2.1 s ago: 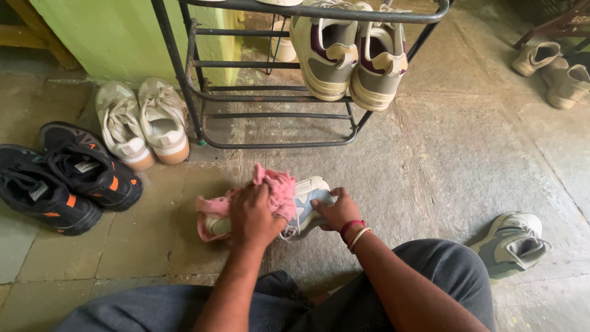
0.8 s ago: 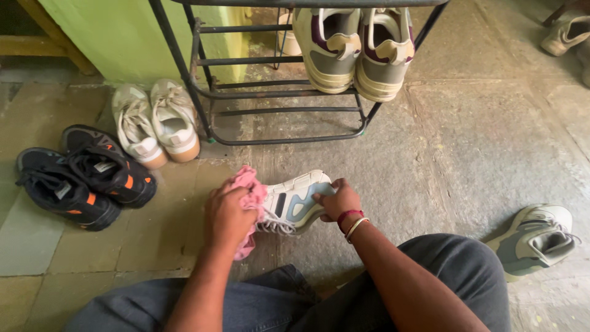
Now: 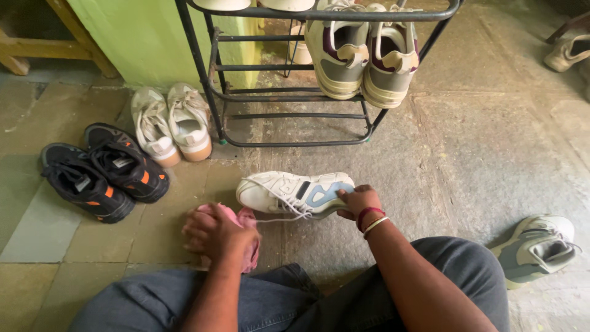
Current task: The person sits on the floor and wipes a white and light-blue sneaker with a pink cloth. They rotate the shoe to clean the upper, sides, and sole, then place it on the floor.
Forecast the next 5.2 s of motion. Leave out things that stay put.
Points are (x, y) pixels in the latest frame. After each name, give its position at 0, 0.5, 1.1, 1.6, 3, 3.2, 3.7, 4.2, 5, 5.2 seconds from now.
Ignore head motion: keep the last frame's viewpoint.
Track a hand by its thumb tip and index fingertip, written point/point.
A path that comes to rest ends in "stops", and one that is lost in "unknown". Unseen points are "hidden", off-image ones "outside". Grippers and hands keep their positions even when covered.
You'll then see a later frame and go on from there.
white and light-blue sneaker: (295, 195) (296, 194) (300, 203) (283, 204) (283, 201) (281, 206) (289, 203) (277, 199) (282, 206) (280, 206)
pink cloth: (235, 231) (230, 223) (285, 193) (313, 180) (298, 185) (322, 175) (272, 186) (227, 197) (285, 195) (289, 196)
left hand: (255, 226)/(207, 201) (229, 215)/(214, 206) (283, 208)/(281, 174) (328, 192)/(329, 170) (313, 197)/(301, 170) (346, 180)/(336, 164) (279, 194)/(277, 176) (228, 204)/(203, 197) (290, 209)/(284, 185) (294, 206)/(294, 182)
right hand: (339, 189)/(351, 189) (339, 191)/(355, 190) (334, 199)/(348, 186) (338, 199)/(347, 186) (323, 198)/(339, 180) (323, 204)/(335, 189) (328, 200)/(338, 189) (326, 196)/(336, 189) (325, 210)/(339, 193) (325, 211)/(337, 193)

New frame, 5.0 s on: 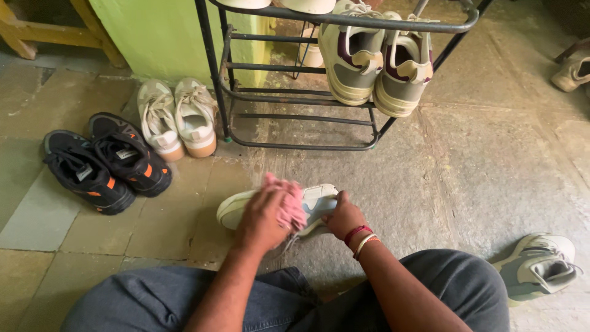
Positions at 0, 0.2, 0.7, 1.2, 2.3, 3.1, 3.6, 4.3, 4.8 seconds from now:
white and light-blue sneaker: (281, 209) (279, 209) (278, 210) (276, 213) (286, 208) (274, 211) (279, 207) (286, 204) (288, 199)
pink cloth: (286, 200) (290, 201) (241, 197) (239, 195) (240, 195) (305, 193) (229, 200) (262, 202) (247, 216)
left hand: (291, 214)/(286, 189) (295, 211)/(296, 187) (241, 199)/(217, 183) (258, 204)/(226, 183) (242, 205)/(227, 188) (320, 199)/(318, 190) (228, 194)/(232, 192) (273, 214)/(258, 183) (252, 213)/(236, 207)
right hand: (325, 216)/(339, 200) (324, 217)/(337, 199) (322, 219)/(337, 200) (287, 209)/(287, 204) (323, 204)/(331, 191) (326, 220)/(333, 200) (319, 210)/(336, 196) (316, 206)/(334, 199) (316, 220)/(322, 188)

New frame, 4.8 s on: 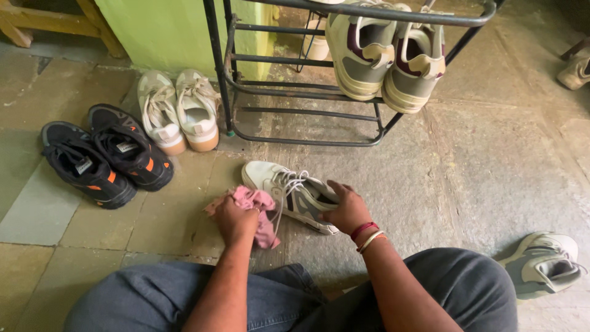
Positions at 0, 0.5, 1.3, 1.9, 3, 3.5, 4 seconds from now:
white and light-blue sneaker: (293, 194) (300, 197) (299, 192) (313, 182) (290, 169) (301, 158) (297, 151)
pink cloth: (252, 210) (265, 185) (389, 193) (374, 185) (308, 174) (322, 196) (328, 194)
left hand: (257, 207)/(240, 201) (265, 178)/(256, 163) (352, 226)/(342, 198) (310, 176)/(305, 170) (255, 160)/(268, 150) (304, 164)/(281, 146) (310, 174)/(274, 126)
right hand: (321, 215)/(328, 183) (313, 196)/(320, 177) (413, 165)/(409, 169) (397, 162)/(388, 162) (316, 159)/(306, 149) (323, 161)/(326, 154) (347, 164)/(348, 146)

